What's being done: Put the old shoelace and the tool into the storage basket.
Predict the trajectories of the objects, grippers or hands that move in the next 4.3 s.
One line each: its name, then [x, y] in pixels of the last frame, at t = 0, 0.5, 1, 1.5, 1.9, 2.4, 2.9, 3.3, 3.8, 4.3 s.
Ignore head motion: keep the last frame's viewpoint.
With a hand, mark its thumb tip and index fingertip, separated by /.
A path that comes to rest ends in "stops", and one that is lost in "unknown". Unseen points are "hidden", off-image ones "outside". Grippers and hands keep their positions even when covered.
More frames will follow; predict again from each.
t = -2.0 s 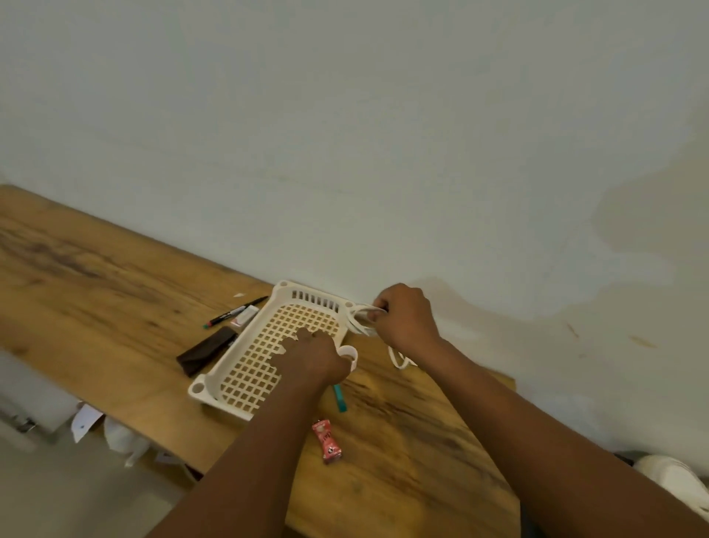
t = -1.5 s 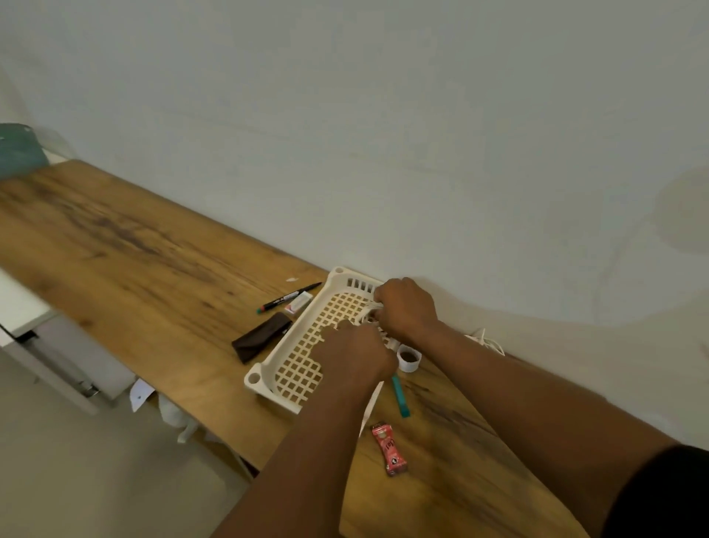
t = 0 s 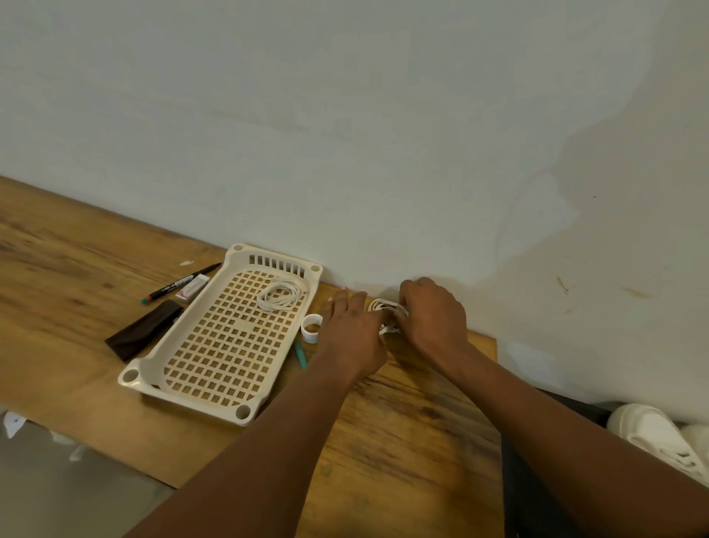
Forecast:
coiled white shoelace: [387, 314] [386, 317] [390, 318] [387, 320] [384, 321] [349, 296] [240, 278] [238, 284] stops
small white tape roll: [312, 327] [312, 327] [312, 327] [312, 327] [312, 327] [312, 327] [312, 327] [312, 327] [317, 325] [329, 325]
flat teal tool: [300, 354] [300, 354] [300, 354] [300, 354] [300, 354] [300, 354] [300, 354] [300, 354] [313, 378] [284, 344]
left hand: [378, 338]/[389, 310] [381, 339]/[388, 315] [384, 333]/[380, 316] [380, 332]/[384, 314] [361, 312]/[357, 292] [269, 329]/[246, 309] [289, 325]/[259, 301] [262, 315]/[255, 306] [299, 334]/[297, 324] [293, 332]/[273, 312]
right hand: [402, 304]/[404, 304] [397, 307]/[397, 314] [409, 299]/[408, 309] [393, 305]/[407, 315] [393, 319]/[403, 320] [352, 290]/[357, 295] [248, 272]/[255, 270] [266, 262]/[267, 253] [310, 337]/[305, 323] [320, 334]/[325, 311]

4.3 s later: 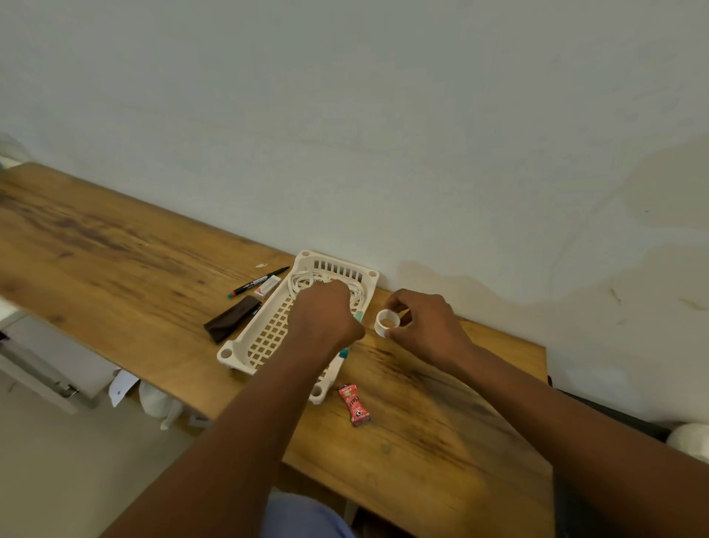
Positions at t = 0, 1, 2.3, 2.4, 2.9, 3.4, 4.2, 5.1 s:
small white tape roll: [387, 323] [341, 322] [350, 324] stops
flat teal tool: [351, 335] [324, 324] [322, 337] stops
dark brown pouch: [233, 318] [233, 318] [233, 318] [233, 318] [243, 306] [239, 290] [296, 372] [290, 366]
black pen with teal tip: [258, 281] [258, 281] [258, 281] [258, 281] [249, 286] [254, 252] [313, 360] [304, 357]
left hand: [357, 326]/[342, 308] [319, 327]/[310, 319] [252, 310]/[255, 299] [232, 301]/[227, 286] [239, 315]/[226, 307] [230, 302]/[228, 292] [285, 358]/[291, 353] [259, 309]/[251, 296]
right hand: [380, 330]/[384, 310] [344, 323]/[354, 304] [300, 303]/[286, 296] [284, 273]/[276, 275] [259, 285]/[253, 282] [260, 257]/[258, 255] [295, 347]/[293, 343] [253, 297]/[266, 279]

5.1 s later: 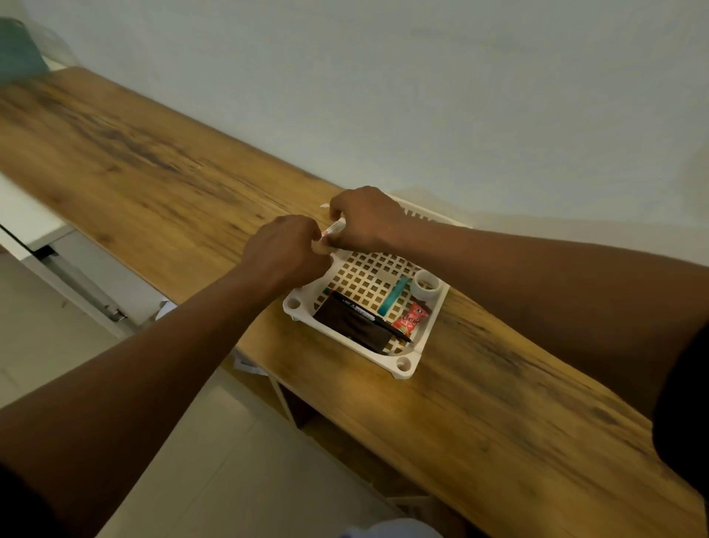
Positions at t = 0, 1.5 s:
small white eraser: [335, 228] [374, 283]
left hand: [329, 255]/[318, 239] [338, 286]/[342, 253]
right hand: [321, 241]/[335, 221] [434, 301]/[431, 289]

